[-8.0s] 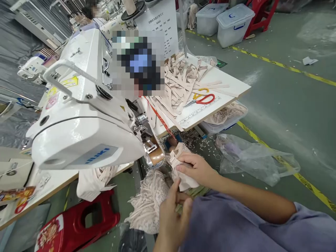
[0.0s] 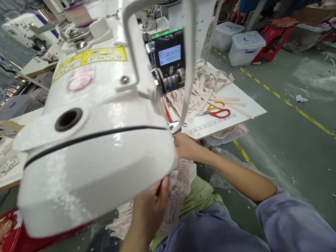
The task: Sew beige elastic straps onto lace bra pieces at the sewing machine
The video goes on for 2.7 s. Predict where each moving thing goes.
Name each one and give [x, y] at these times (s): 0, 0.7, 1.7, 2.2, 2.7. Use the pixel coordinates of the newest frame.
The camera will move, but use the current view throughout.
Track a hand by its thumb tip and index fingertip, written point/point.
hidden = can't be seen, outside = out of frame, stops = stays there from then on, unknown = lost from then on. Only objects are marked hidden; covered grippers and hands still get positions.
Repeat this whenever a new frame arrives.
beige lace bra piece: [177, 188] [174, 186] [180, 178] [187, 183] [185, 174]
left hand: [164, 178]/[170, 170] [155, 182]/[160, 176] [179, 184]/[174, 169] [179, 182]/[175, 166] [173, 183]/[170, 169]

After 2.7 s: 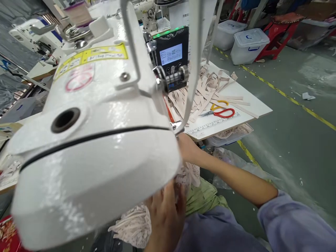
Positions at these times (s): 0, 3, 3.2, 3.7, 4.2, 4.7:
beige lace bra piece: [188, 175] [183, 197] [183, 195] [189, 191] [184, 197] [188, 178]
beige elastic strap: hidden hidden [191, 195] [182, 196] [179, 198] [178, 200]
left hand: [177, 184]/[173, 169] [166, 194]/[169, 189] [182, 203]/[183, 192] [180, 199]/[179, 209] [172, 201]/[176, 203] [172, 201]/[177, 204]

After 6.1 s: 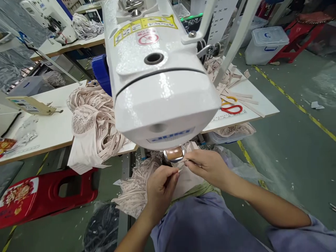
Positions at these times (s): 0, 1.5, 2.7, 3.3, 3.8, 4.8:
beige lace bra piece: [186, 176] [182, 170] [189, 167] [191, 167] [190, 167] [193, 186]
beige elastic strap: [181, 166] [176, 153] hidden hidden hidden [183, 160]
left hand: [176, 172]/[179, 172] [163, 163]/[171, 156] [170, 162]/[174, 151] [169, 161]/[174, 150] [168, 161]/[171, 152] [177, 176]/[180, 180]
right hand: [187, 161]/[185, 167] [179, 151]/[188, 157] [183, 146]/[173, 140] [178, 142]/[169, 138] [180, 143]/[170, 138] [186, 174]/[193, 180]

